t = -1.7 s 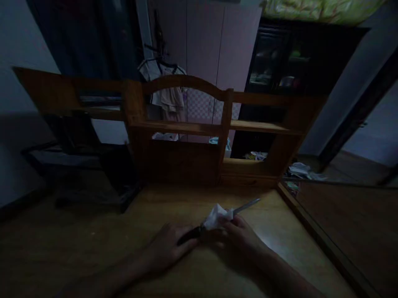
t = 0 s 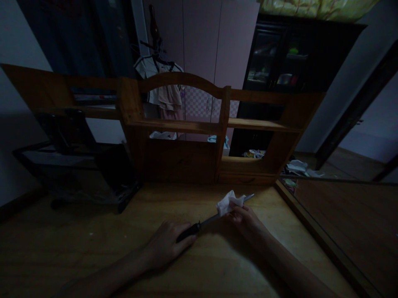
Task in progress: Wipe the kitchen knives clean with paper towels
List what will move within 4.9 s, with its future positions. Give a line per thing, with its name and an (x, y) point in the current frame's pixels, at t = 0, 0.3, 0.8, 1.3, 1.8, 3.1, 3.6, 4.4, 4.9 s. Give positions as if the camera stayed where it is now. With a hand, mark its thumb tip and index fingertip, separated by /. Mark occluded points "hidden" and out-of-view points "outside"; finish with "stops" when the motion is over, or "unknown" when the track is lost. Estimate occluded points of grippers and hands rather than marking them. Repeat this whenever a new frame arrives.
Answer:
steel honing rod with black handle: (215, 218) (215, 216) (213, 209) (218, 218) (218, 219) (217, 218) (216, 216) (221, 219) (214, 213)
white paper towel: (229, 203) (229, 201) (228, 198) (216, 216) (217, 217) (223, 213) (245, 195) (216, 222) (237, 195)
left hand: (196, 236)/(195, 236) (195, 235)/(195, 237) (195, 231)/(197, 230) (197, 239)/(196, 238) (196, 241)/(196, 233) (197, 238)/(195, 237) (196, 236)/(198, 230) (196, 242)/(196, 235) (193, 235)/(193, 228)

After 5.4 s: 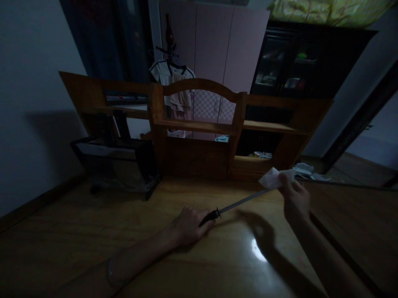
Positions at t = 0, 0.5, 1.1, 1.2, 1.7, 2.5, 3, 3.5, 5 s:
steel honing rod with black handle: (238, 203) (237, 215) (236, 212) (236, 212) (236, 211) (234, 209) (232, 208) (228, 200) (229, 201)
white paper towel: (275, 179) (229, 224) (226, 219) (229, 215) (229, 214) (243, 209) (230, 190) (224, 203) (226, 202)
right hand: (281, 177)/(277, 174) (234, 222)/(216, 215) (225, 226)/(219, 213) (230, 220)/(223, 209) (229, 212)/(227, 208) (240, 200)/(245, 182) (234, 205)/(223, 193) (233, 214)/(228, 194) (236, 194)/(231, 189)

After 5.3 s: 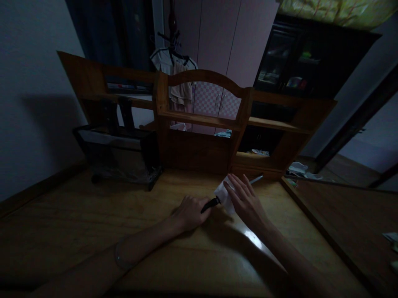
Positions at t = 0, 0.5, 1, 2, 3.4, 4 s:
steel honing rod with black handle: (231, 193) (233, 196) (234, 195) (244, 216) (240, 205) (240, 204)
white paper towel: (226, 194) (241, 187) (247, 187) (258, 226) (260, 201) (262, 198)
left hand: (212, 208)/(212, 204) (214, 211)/(210, 205) (214, 212)/(211, 207) (215, 223)/(211, 220) (216, 218)/(213, 213) (217, 218)/(214, 213)
right hand: (233, 196)/(224, 184) (247, 198)/(238, 183) (251, 203)/(241, 189) (252, 220)/(244, 203) (262, 213)/(248, 200) (270, 210)/(251, 197)

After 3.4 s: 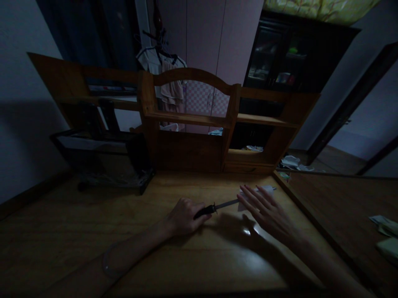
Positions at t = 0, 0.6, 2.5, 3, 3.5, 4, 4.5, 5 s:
steel honing rod with black handle: (233, 202) (232, 201) (220, 184) (230, 200) (229, 201) (229, 201) (230, 204) (231, 206)
white paper towel: (252, 197) (253, 193) (246, 224) (248, 233) (243, 234) (237, 235) (239, 224) (226, 213)
left hand: (209, 217)/(206, 212) (210, 217)/(207, 213) (208, 203)/(204, 209) (213, 215)/(209, 217) (212, 215)/(210, 216) (212, 215)/(209, 217) (211, 216)/(207, 219) (212, 218)/(213, 217)
right hand: (254, 209)/(240, 197) (261, 205)/(243, 193) (255, 205)/(239, 205) (260, 209)/(239, 208) unknown

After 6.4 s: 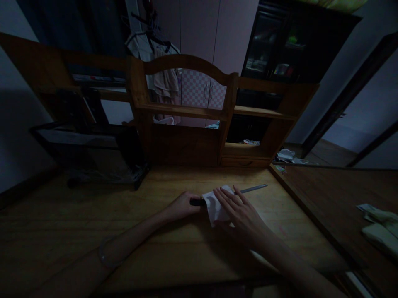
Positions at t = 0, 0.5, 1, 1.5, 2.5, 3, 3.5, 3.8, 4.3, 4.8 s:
steel honing rod with black handle: (227, 195) (227, 196) (227, 196) (227, 197) (227, 199) (227, 202) (229, 203) (227, 198) (226, 194) (226, 198)
white paper towel: (218, 205) (220, 208) (220, 207) (218, 210) (221, 211) (221, 214) (215, 206) (227, 204) (211, 206) (223, 209)
right hand: (220, 221)/(214, 193) (225, 222)/(221, 189) (227, 218)/(216, 198) (226, 218)/(214, 200) (228, 223)/(217, 200) (228, 224)/(217, 202) (226, 212)/(212, 201) (234, 210)/(223, 196) (216, 213)/(208, 198) (231, 209)/(220, 197)

